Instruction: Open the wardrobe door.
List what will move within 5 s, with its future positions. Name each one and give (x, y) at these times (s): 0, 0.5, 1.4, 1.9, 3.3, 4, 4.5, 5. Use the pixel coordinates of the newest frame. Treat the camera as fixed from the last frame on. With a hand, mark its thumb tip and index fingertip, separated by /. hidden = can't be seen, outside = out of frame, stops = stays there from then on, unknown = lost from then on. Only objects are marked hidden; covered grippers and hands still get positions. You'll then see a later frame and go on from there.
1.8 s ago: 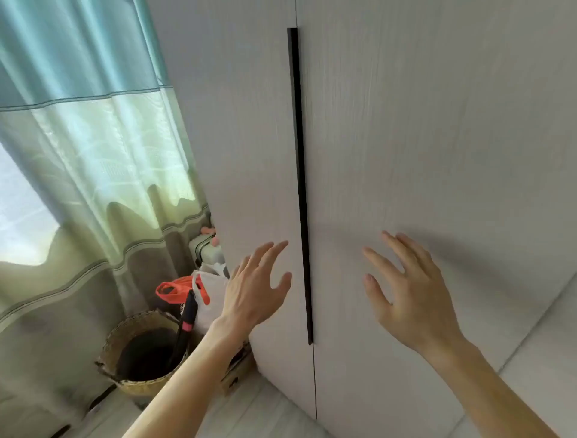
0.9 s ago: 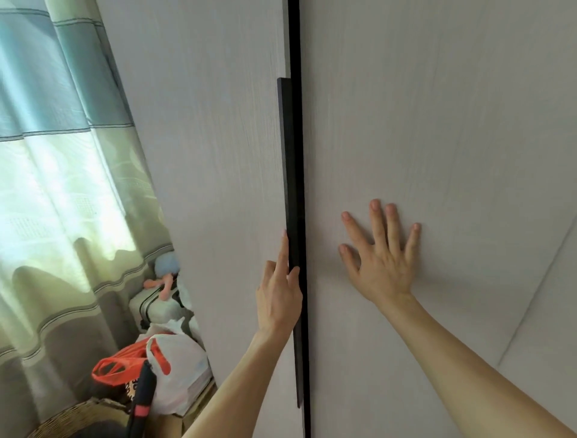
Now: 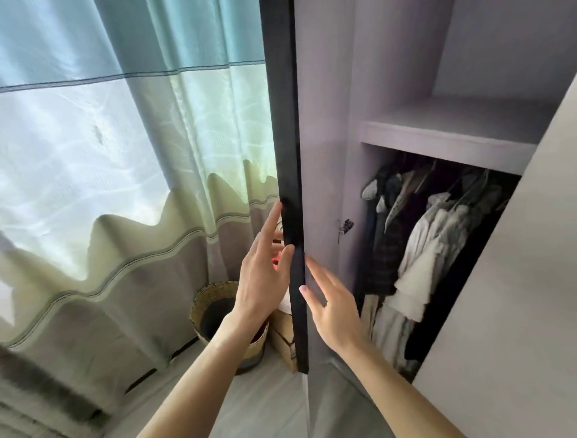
wardrobe door with long black handle: (320, 181) (311, 167) (276, 159) stops
plain wardrobe door without handle: (523, 316) (523, 316) (523, 316) outside outside hidden hidden outside
left hand: (293, 246)/(278, 202) (229, 217)/(219, 180) (397, 284)/(406, 260) (535, 191)/(528, 150) outside unknown
right hand: (298, 288)/(304, 257) (242, 271)/(248, 231) (467, 303)/(464, 271) outside (545, 406)/outside unknown

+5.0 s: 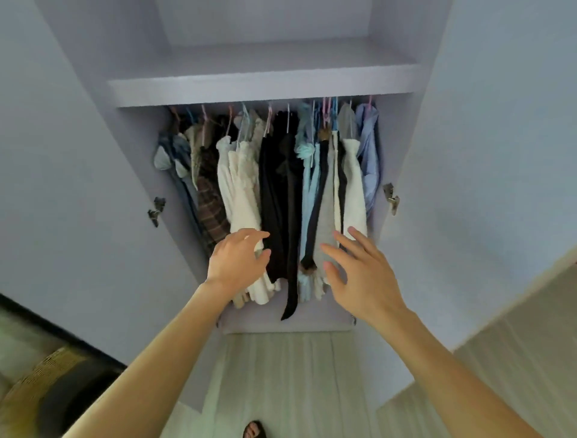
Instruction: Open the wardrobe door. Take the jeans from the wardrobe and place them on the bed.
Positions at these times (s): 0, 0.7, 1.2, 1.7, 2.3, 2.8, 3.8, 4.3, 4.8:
blue jeans on black hanger: (179, 190) (179, 190) (179, 190) (180, 184) (169, 180) (170, 179) (157, 203) (171, 270) (191, 409)
left hand: (267, 248)/(267, 230) (162, 178)/(155, 161) (177, 155)/(163, 139) (170, 147)/(165, 145) (159, 143)/(157, 136) (159, 145)/(155, 138) (135, 190)/(138, 190) (133, 257)/(135, 249) outside
right hand: (330, 262)/(324, 245) (193, 143)/(193, 124) (194, 109)/(189, 77) (192, 109)/(186, 78) (191, 114)/(185, 78) (193, 115)/(186, 79) (195, 132)/(187, 80) (187, 200)/(190, 180) (156, 338)/(155, 339)

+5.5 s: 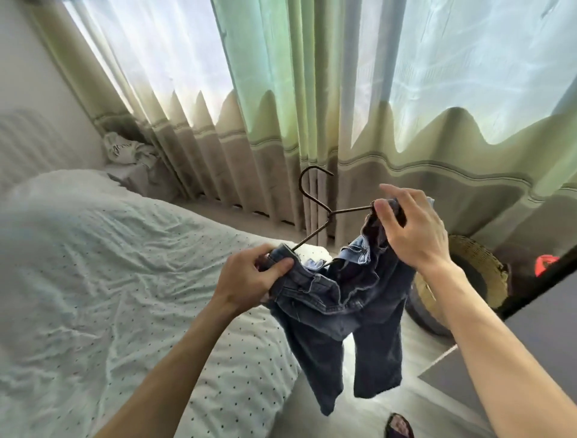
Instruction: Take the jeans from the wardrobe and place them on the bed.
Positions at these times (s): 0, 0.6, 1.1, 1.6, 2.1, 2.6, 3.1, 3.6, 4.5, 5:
blue jeans on black hanger: (347, 312) (303, 274) (261, 242) (236, 239) (241, 266) (242, 283) (256, 288) stops
left hand: (291, 260)/(286, 258) (251, 217)/(239, 208) (162, 169)/(152, 169) (137, 179)/(133, 181) (166, 219)/(162, 221) (167, 243)/(165, 244) (175, 253)/(172, 254) (222, 263)/(208, 261) (309, 246)/(305, 232) (403, 226)/(418, 207)
right hand: (379, 201)/(380, 187) (337, 152)/(330, 149) (244, 113)/(240, 114) (201, 130)/(200, 134) (211, 185)/(212, 188) (209, 214)/(211, 216) (213, 222)/(214, 223) (247, 238)/(246, 229) (339, 232)/(337, 225) (456, 242)/(467, 231)

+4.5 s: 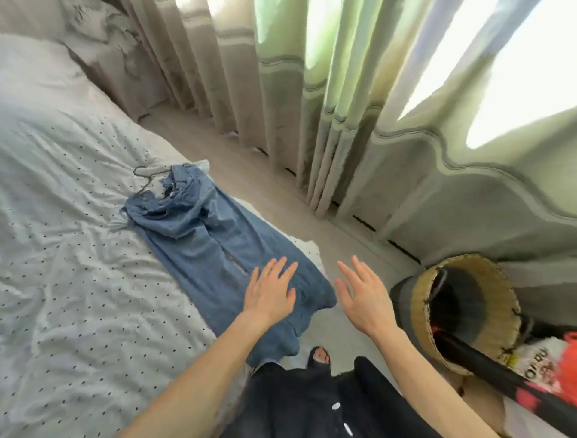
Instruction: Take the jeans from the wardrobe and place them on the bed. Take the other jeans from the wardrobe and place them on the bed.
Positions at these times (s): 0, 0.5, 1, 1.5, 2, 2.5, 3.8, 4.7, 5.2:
left hand: (292, 285)/(292, 259) (451, 375)/(492, 346) unknown
right hand: (339, 280)/(340, 262) outside unknown

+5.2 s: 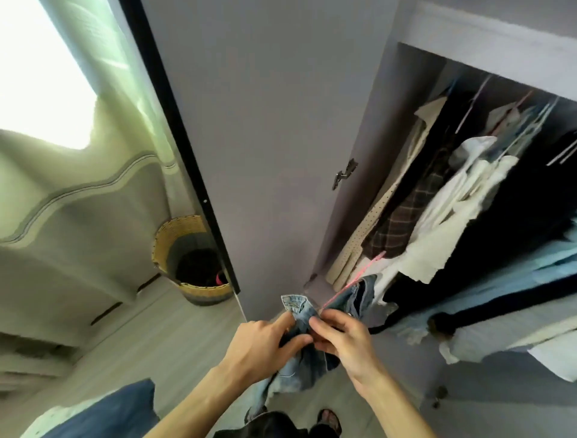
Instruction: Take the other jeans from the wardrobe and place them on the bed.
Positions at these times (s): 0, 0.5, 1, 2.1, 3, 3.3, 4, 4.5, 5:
faded jeans on pink hanger: (307, 352) (288, 351) outside outside outside outside outside outside outside
left hand: (311, 337)/(288, 328) (263, 379)/(257, 369) outside unknown
right hand: (310, 322)/(307, 322) (272, 366)/(263, 362) (184, 354)/(151, 335) outside unknown

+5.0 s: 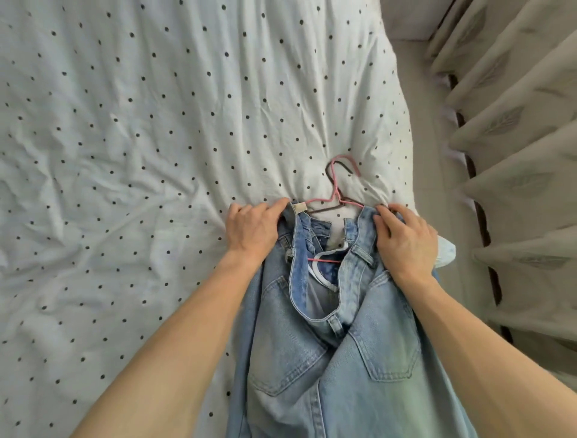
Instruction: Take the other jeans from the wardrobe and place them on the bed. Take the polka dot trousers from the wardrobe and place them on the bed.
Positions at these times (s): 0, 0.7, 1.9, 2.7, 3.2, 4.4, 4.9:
faded jeans on pink hanger: (343, 352) (349, 425) (349, 425) hidden hidden hidden hidden
left hand: (270, 213)/(285, 198) (297, 437)/(281, 327) unknown
right hand: (380, 215)/(380, 211) outside/(528, 434) unknown

